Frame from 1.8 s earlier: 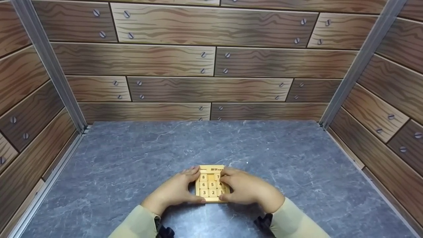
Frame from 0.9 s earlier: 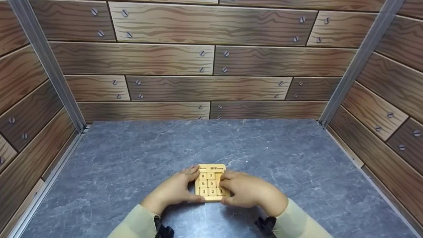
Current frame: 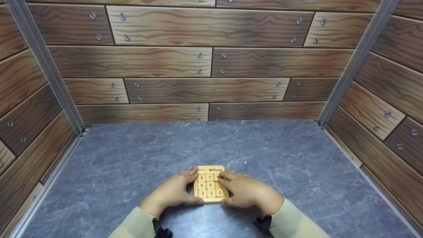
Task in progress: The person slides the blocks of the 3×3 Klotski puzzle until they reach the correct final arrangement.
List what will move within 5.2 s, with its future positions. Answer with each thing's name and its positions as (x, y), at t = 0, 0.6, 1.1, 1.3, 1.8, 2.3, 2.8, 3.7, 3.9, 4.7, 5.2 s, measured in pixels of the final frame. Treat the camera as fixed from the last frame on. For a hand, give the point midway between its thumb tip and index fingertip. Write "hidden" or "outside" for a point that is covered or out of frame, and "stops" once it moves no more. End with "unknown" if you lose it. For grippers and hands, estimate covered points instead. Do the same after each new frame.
wooden number tile 1: (220, 193) (219, 193) (218, 186) stops
wooden number tile 3: (202, 193) (202, 193) (202, 193) (202, 193) (202, 193) (202, 193) (202, 193) (211, 193) (211, 192) hidden hidden
right hand: (225, 192) (227, 208) (226, 200) (225, 200) (219, 208) (225, 206) (223, 203) (218, 202) (217, 200) (211, 196) (211, 202)

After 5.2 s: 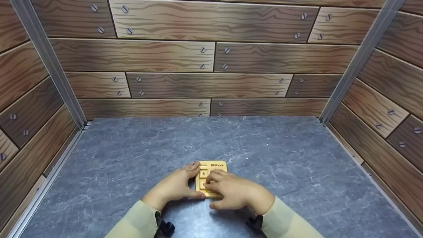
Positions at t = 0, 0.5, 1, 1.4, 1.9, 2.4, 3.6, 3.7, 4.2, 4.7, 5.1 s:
right hand: (212, 196) (212, 187) (213, 189) (216, 190) (221, 182) (218, 182) (222, 182) (221, 182) (222, 186) (226, 192) (225, 189)

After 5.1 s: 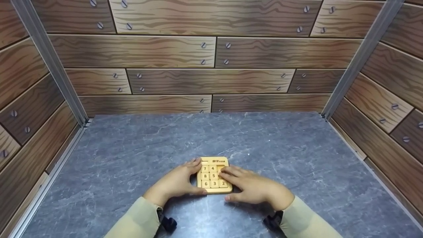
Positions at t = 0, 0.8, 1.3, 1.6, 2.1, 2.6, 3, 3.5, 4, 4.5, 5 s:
right hand: (227, 185) (230, 188) (231, 199) (231, 196) (230, 191) (224, 195) (225, 199) (230, 197) (214, 195) (220, 193) (215, 187)

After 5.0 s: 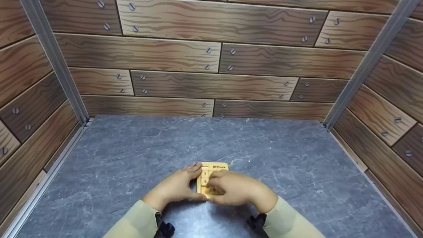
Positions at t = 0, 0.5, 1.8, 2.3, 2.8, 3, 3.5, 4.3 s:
wooden number tile 8: (205, 181) (205, 182) (205, 190) stops
right hand: (214, 193) (212, 195) (210, 187) (211, 191) (218, 183) (219, 185) (213, 187) (229, 188)

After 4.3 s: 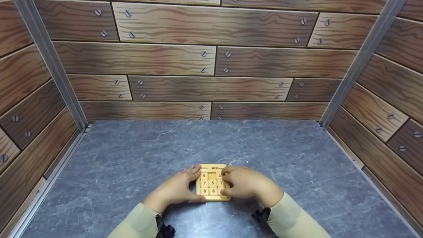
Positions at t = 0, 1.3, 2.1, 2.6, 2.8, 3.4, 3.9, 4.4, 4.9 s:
wooden number tile 3: (222, 191) (222, 191) (222, 191) (221, 189) (221, 183) hidden hidden hidden (221, 182)
right hand: (228, 189) (227, 194) (227, 197) (228, 206) (229, 202) (221, 205) (223, 206) (223, 202) (215, 206)

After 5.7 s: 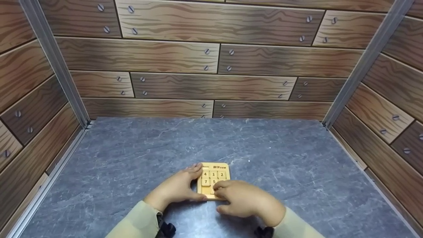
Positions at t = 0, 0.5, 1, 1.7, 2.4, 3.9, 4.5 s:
right hand: (221, 203) (214, 193) (215, 200) (219, 183) (217, 189) (218, 188) (231, 186)

